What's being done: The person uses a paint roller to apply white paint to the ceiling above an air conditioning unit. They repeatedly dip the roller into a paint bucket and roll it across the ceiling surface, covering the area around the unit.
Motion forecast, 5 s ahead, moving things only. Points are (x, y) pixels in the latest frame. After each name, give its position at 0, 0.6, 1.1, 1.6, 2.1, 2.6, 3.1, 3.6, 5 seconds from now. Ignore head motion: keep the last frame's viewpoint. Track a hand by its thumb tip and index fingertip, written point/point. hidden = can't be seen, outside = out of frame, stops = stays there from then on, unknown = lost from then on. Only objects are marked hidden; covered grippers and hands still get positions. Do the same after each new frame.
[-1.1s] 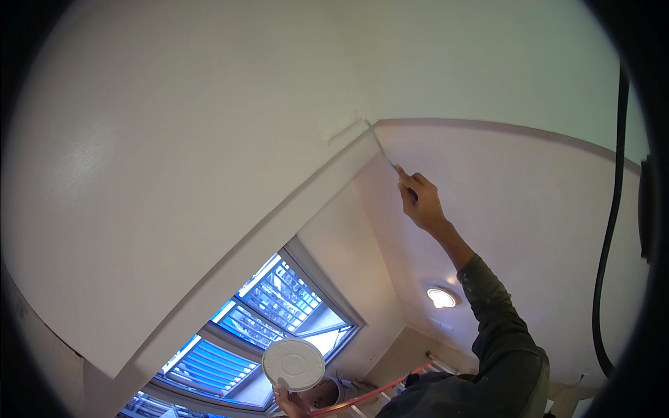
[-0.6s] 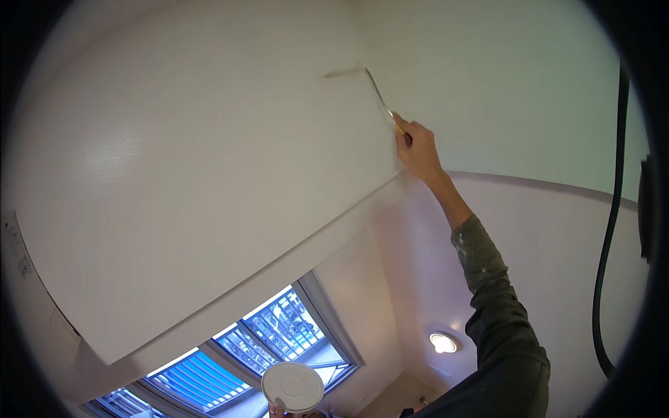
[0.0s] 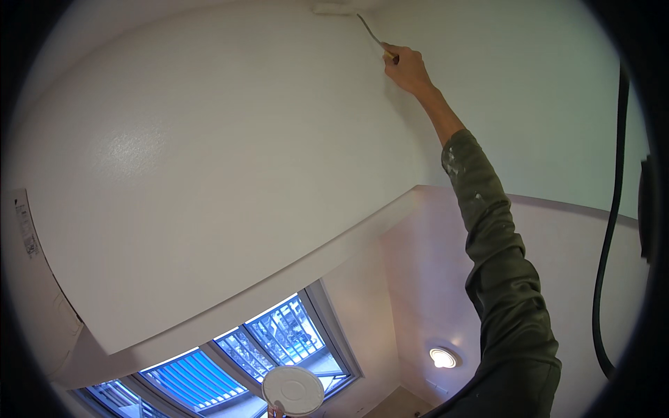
small paint roller: (368, 29) (406, 76) (446, 64) (385, 59) (383, 48) (375, 41) (381, 56) (379, 47) (383, 53)
right hand: (387, 58)/(384, 47) (426, 118)/(424, 101) (457, 123)/(456, 97) (419, 103)/(411, 79) (399, 81)/(396, 60) (395, 70)/(391, 53) (404, 84)/(399, 68) (398, 73)/(395, 58) (406, 81)/(402, 65)

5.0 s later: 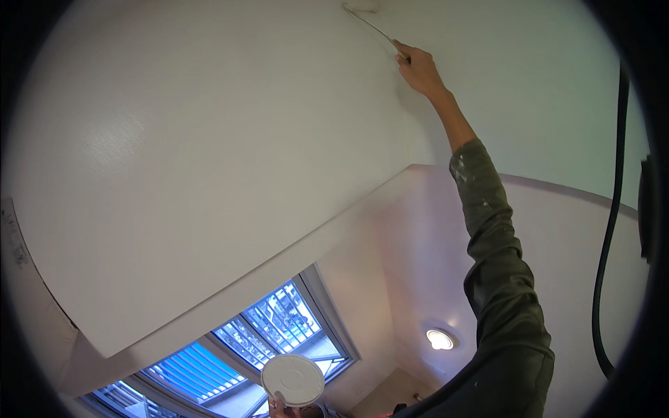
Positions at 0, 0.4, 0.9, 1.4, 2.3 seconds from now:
small paint roller: (374, 28) (370, 11) (389, 73) (381, 21) (396, 90)
right hand: (399, 58)/(395, 41) (390, 36)/(387, 22) (415, 107)/(411, 89) (399, 43)/(395, 29) (420, 125)/(417, 105)

